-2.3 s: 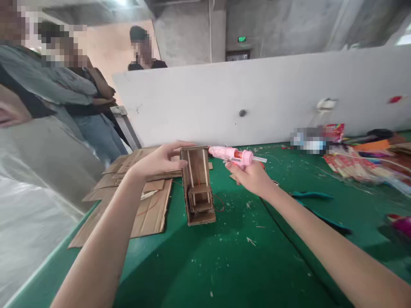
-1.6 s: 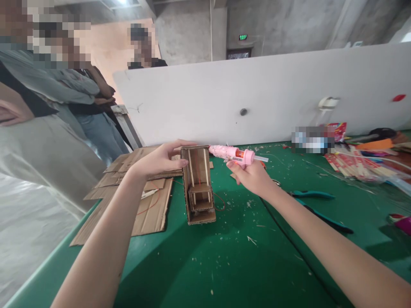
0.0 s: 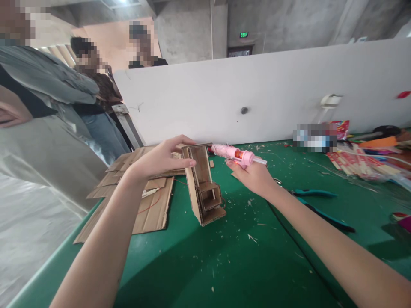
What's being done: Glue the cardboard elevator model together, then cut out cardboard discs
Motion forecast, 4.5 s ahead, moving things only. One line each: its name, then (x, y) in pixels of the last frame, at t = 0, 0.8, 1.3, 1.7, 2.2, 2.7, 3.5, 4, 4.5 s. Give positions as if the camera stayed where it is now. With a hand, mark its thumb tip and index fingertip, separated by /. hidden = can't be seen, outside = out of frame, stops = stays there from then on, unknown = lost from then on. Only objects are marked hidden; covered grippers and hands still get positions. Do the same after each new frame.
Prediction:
cardboard elevator model: (204, 184) (199, 183) (204, 187) (205, 192) (208, 193) (201, 183) (198, 186) (195, 186) (191, 184)
pink hot glue gun: (235, 155) (236, 154) (238, 153) (237, 153) (237, 153) (248, 145) (230, 174) (232, 175) (220, 190)
left hand: (197, 162)/(198, 146) (188, 162)/(193, 147) (184, 159)/(188, 146) (181, 158)/(190, 141) (182, 159)/(192, 148) (176, 160)/(182, 147) (182, 168)/(194, 149) (189, 174)/(194, 149) (194, 153)/(189, 150)
right hand: (226, 162)/(223, 160) (227, 161)/(231, 169) (229, 161)/(232, 169) (228, 161)/(235, 170) (228, 161)/(229, 166) (240, 149)/(238, 160) (229, 181)/(221, 175) (237, 185)/(250, 193) (239, 198)/(239, 197)

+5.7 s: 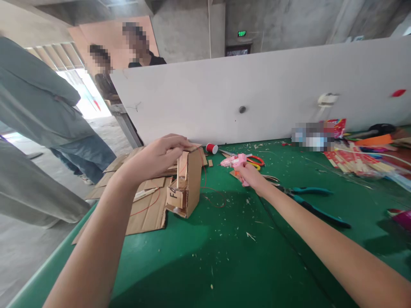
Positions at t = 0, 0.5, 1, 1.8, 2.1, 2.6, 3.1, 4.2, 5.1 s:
pink hot glue gun: hidden (240, 159) (242, 160) (242, 160) (241, 159) (240, 159) (240, 157) (233, 154) (234, 153)

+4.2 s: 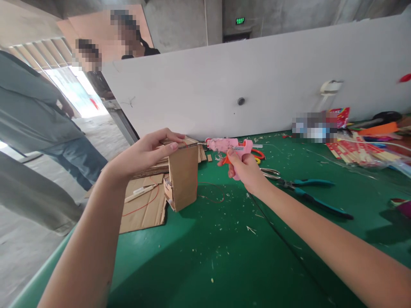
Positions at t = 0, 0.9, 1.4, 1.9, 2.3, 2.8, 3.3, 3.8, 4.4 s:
pink hot glue gun: (231, 147) (232, 146) (239, 143) (239, 142) (237, 142) (233, 144) (222, 148) (219, 149) (218, 150)
left hand: (180, 146)/(184, 143) (175, 148)/(181, 144) (172, 151)/(189, 150) (185, 159)/(181, 154) (184, 157)/(184, 153) (181, 158)/(182, 151) (180, 157)/(178, 155) (181, 157)/(176, 152) (180, 157)/(171, 151)
right hand: (227, 149)/(228, 170) (226, 148)/(228, 168) (236, 144)/(229, 160) (235, 143)/(229, 158) (233, 143)/(226, 158) (228, 147)/(223, 160) (221, 151)/(217, 169) (216, 155)/(216, 172) (214, 156)/(218, 173)

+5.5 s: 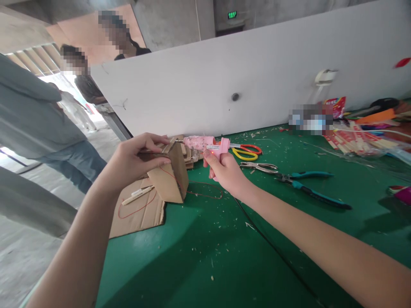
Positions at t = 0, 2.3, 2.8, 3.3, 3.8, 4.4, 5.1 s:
cardboard elevator model: (170, 172) (193, 167) stops
pink hot glue gun: (207, 145) (217, 155) (218, 153) (218, 155) (218, 154) (222, 154) (209, 164)
left hand: (168, 160)/(159, 157) (183, 155)/(178, 137) (185, 155)/(178, 139) (185, 155)/(178, 139) (184, 155)/(178, 139) (186, 158)/(181, 138) (184, 159)/(181, 138)
right hand: (203, 151)/(206, 168) (203, 164)/(212, 170) (204, 161)/(213, 169) (204, 162)/(215, 172) (206, 161)/(217, 172) (207, 159)/(219, 171) (198, 170)/(213, 178)

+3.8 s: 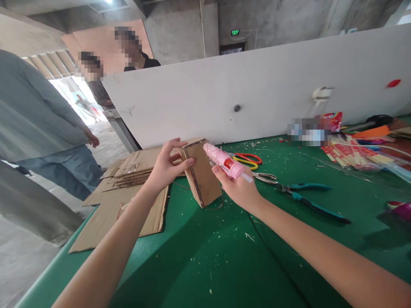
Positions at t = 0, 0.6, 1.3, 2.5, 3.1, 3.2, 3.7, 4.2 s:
pink hot glue gun: (225, 162) (229, 161) (217, 170) (219, 170) (222, 168) (222, 169) (236, 153) (235, 153)
right hand: (214, 167)/(224, 178) (215, 166)/(225, 178) (207, 176)/(220, 184) (210, 177)/(224, 185) (212, 174)/(225, 183) (212, 174)/(225, 183) (224, 157)/(223, 166) (223, 159)/(222, 164)

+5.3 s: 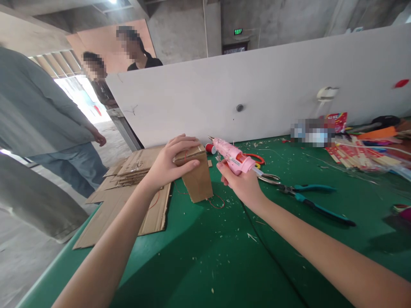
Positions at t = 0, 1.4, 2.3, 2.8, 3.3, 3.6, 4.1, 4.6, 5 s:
pink hot glue gun: (232, 157) (232, 156) (231, 164) (228, 164) (226, 158) (227, 155) (229, 154) (231, 154) (228, 156)
left hand: (198, 162)/(200, 145) (180, 153)/(177, 131) (183, 149)/(181, 147) (183, 149)/(186, 146) (185, 150)/(181, 150) stops
right hand: (217, 163)/(221, 165) (217, 162)/(221, 167) (216, 169)/(222, 176) (214, 172)/(221, 179) (215, 165)/(221, 178) (215, 163)/(217, 172) (218, 160)/(221, 170) (219, 159)/(231, 174) (216, 162)/(229, 173)

